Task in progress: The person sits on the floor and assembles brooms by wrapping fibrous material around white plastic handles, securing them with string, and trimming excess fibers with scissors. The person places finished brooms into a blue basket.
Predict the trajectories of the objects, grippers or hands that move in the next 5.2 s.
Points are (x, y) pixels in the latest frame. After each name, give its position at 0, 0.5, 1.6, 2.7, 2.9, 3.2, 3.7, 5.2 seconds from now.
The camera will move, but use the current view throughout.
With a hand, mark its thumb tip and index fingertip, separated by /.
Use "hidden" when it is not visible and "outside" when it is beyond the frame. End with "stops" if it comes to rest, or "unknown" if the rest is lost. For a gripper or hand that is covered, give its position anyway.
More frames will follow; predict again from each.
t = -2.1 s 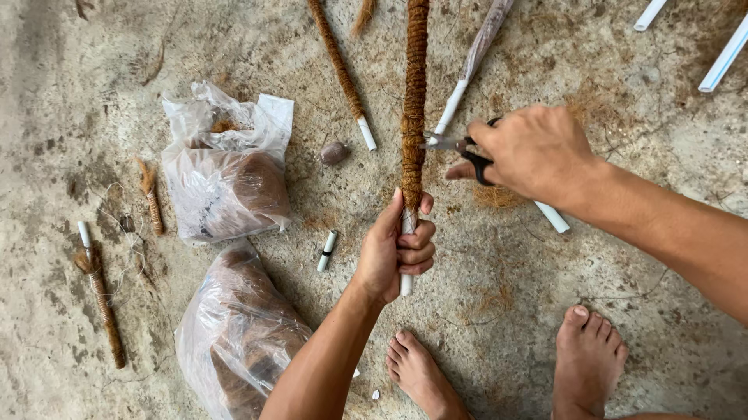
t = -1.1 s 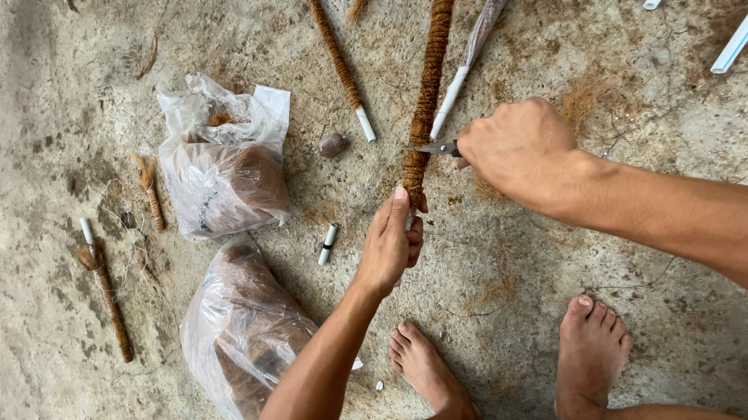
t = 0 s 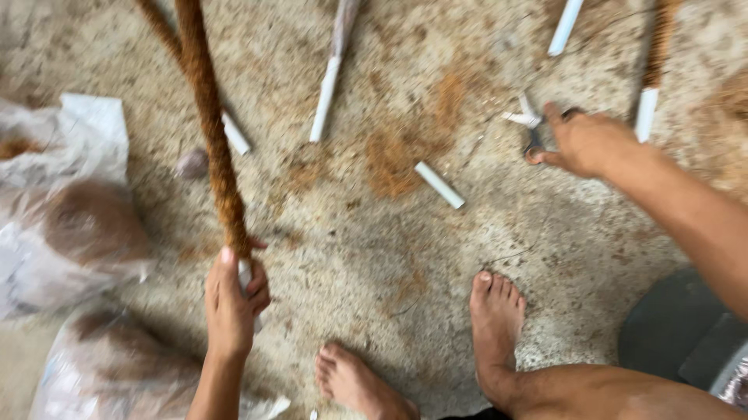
fiber-wrapped white pole: (215, 140) (264, 160) (327, 192) (327, 192) (327, 192) (347, 185) (405, 199) (399, 131)
black and orange scissors: (538, 125) (387, 263) stops
short pipe spool with black thread: (194, 351) (194, 351) (194, 351) (392, 232) (441, 213) (443, 228) (364, 309) (419, 252)
left hand: (226, 253)/(261, 251) (288, 258)/(302, 257) (307, 268)/(270, 252) (298, 271)/(299, 306) (287, 257)/(295, 284) (360, 241)/(333, 241) (373, 253)/(352, 238) (371, 225)/(357, 252)
right hand: (535, 160)/(550, 103) (595, 128)/(594, 122) (388, 273)/(385, 247) (379, 235)/(391, 245) (429, 214)/(440, 227) (435, 232)/(450, 245) (370, 321)/(364, 307) (421, 236)/(439, 246)

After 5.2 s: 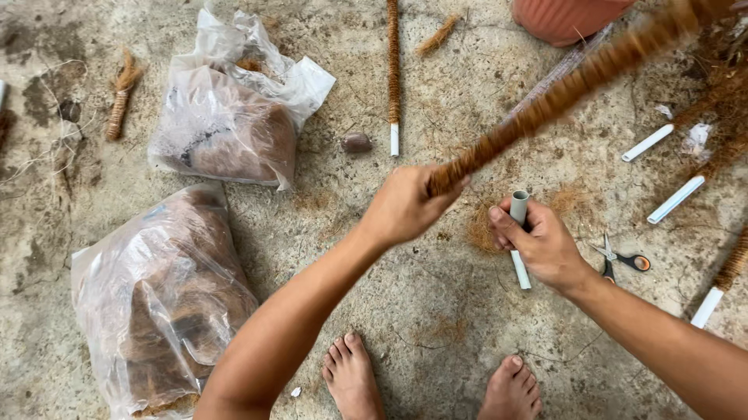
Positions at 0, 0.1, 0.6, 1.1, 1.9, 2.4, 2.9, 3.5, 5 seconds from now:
fiber-wrapped white pole: (532, 119) (476, 116) (497, 126) (528, 267) (499, 132) (522, 253) (460, 126) (412, 122) (496, 178)
short pipe spool with black thread: (518, 215) (519, 214) (502, 262) (488, 137) (414, 234) (450, 172) (462, 197) (460, 182) (469, 185)
left hand: (461, 189)/(438, 208) (458, 193)/(424, 206) (443, 176)/(430, 188) (451, 242)/(431, 244) (438, 185)/(434, 193) (446, 243)/(442, 228) (429, 193)/(422, 207) (421, 178)/(418, 190) (427, 199)/(425, 198)
right hand: (497, 214)/(502, 230) (497, 213)/(503, 230) (475, 269)/(492, 268) (461, 160)/(492, 167) (411, 234)/(414, 231) (439, 191)/(460, 194) (449, 202)/(446, 206) (445, 180)/(447, 188) (455, 198)/(453, 214)

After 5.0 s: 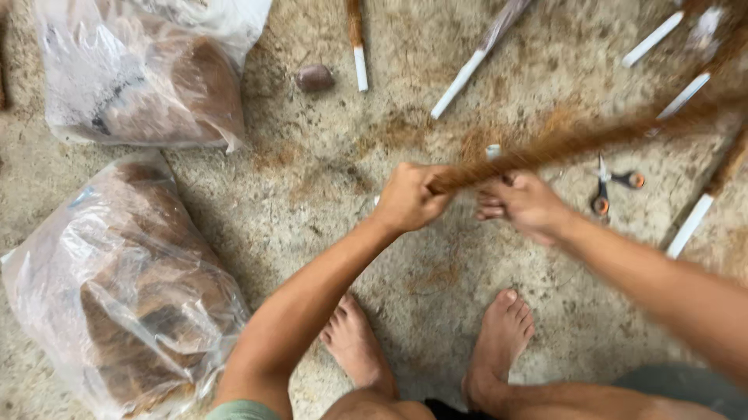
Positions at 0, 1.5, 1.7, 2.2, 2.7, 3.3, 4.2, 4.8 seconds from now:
fiber-wrapped white pole: (532, 155) (553, 252) (541, 254) (438, 95) (510, 117) (536, 284) (468, 101) (463, 102)
short pipe spool with black thread: (494, 161) (505, 136) (497, 183) (492, 177) (443, 241) (496, 176) (501, 150) (507, 151)
left hand: (453, 190)/(449, 189) (452, 218)/(443, 216) (439, 214)/(442, 217) (430, 158)/(415, 189) (435, 169)/(434, 172) (449, 218)/(438, 218) (437, 166)/(424, 186) (431, 164)/(418, 190)
right hand: (482, 181)/(482, 198) (474, 163)/(524, 171) (472, 192)/(504, 208) (468, 171)/(477, 202) (426, 226)/(442, 229) (471, 189)/(502, 206) (478, 146)/(472, 160) (490, 139)/(481, 148)

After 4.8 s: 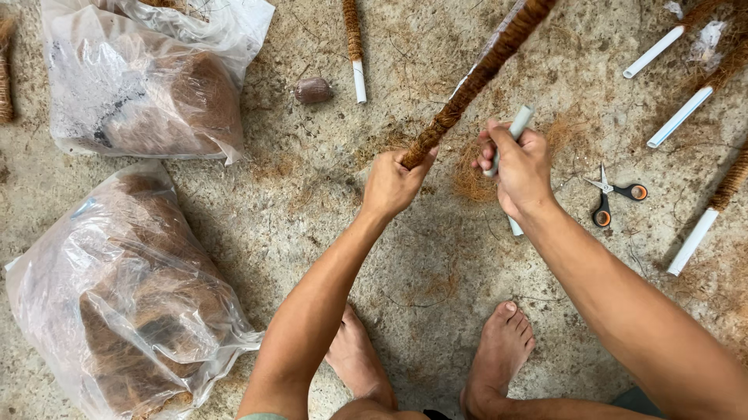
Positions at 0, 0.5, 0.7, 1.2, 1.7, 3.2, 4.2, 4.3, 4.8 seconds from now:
fiber-wrapped white pole: (465, 93) (533, 112) (545, 217) (558, 110) (453, 78) (566, 202) (536, 291) (526, 295) (569, 97)
short pipe spool with black thread: (508, 140) (428, 205) (480, 143) (500, 181) (505, 180) (531, 174) (505, 191) (502, 194) (450, 228)
left hand: (434, 154)/(420, 181) (437, 162)/(429, 173) (441, 185)/(420, 195) (467, 185)/(456, 202) (454, 146)/(443, 171) (423, 169)/(406, 193) (435, 198)/(450, 190) (429, 192)/(447, 189) (455, 183)/(449, 195)
right hand: (492, 128)/(483, 137) (426, 193)/(438, 195) (475, 160)/(488, 161) (495, 165)/(488, 172) (511, 165)/(500, 177) (513, 163)/(523, 195) (471, 200)/(485, 214) (471, 202)/(485, 213) (443, 208)/(459, 218)

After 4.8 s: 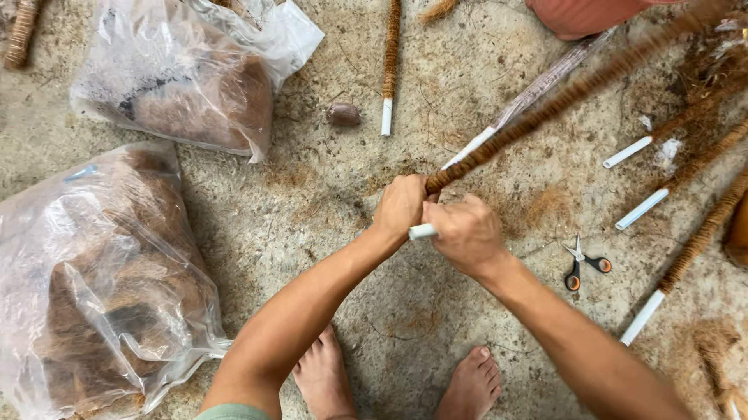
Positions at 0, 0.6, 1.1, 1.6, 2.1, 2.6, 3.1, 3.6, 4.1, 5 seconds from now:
fiber-wrapped white pole: (532, 119) (529, 302) (459, 99) (547, 176) (539, 315) (516, 317) (398, 136) (443, 130) (453, 137) (450, 125)
short pipe spool with black thread: (429, 231) (477, 187) (458, 197) (421, 225) (470, 201) (450, 215) (467, 203) (444, 215) (449, 211) (472, 193)
left hand: (433, 191)/(427, 203) (418, 212)/(422, 218) (420, 177)/(408, 193) (431, 204)/(421, 211) (452, 265)/(421, 238) (435, 276)/(424, 238) (349, 208)/(342, 214) (421, 199)/(428, 204) (433, 198)/(433, 223) (426, 184)/(413, 175)
right hand: (423, 212)/(437, 222) (443, 198)/(474, 219) (439, 188)/(444, 206) (438, 204)/(445, 221) (449, 214)/(477, 229) (434, 230)/(447, 239) (488, 169)/(444, 191) (451, 219)/(428, 192) (451, 216)/(436, 190) (454, 200)/(456, 193)

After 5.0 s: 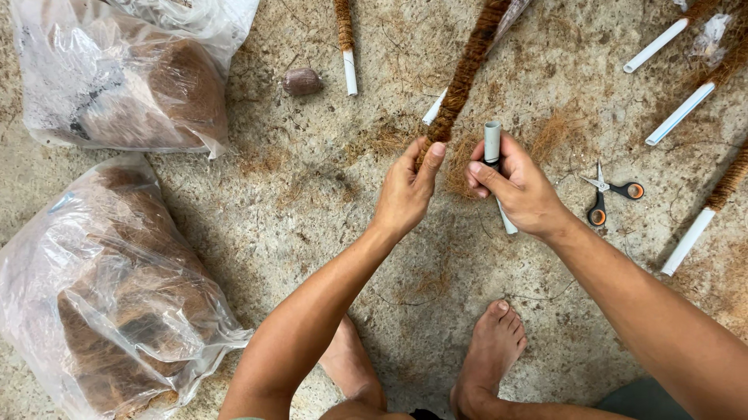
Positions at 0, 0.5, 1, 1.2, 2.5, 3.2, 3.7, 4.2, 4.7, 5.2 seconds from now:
fiber-wrapped white pole: (465, 76) (476, 81) (479, 87) (520, 90) (524, 89) (554, 210) (546, 282) (533, 122) (475, 63) (568, 256)
short pipe spool with black thread: (492, 155) (474, 161) (493, 143) (486, 162) (501, 157) (485, 143) (504, 167) (498, 173) (445, 223) (462, 115)
left hand: (438, 149)/(426, 139) (453, 151)/(451, 186) (444, 168)/(436, 189) (433, 163)/(430, 182) (478, 171)/(454, 183) (465, 185)/(439, 192) (444, 191)/(408, 195) (394, 149)/(383, 179) (398, 132)/(394, 144) (467, 196)/(436, 200)
right hand: (471, 165)/(473, 157) (457, 172)/(457, 156) (468, 156)/(478, 147) (466, 175)/(484, 170) (477, 166)/(487, 163) (477, 163)/(482, 159) (490, 184)/(494, 183) (503, 148)/(487, 155) (447, 236)/(454, 238) (453, 142)/(464, 140)

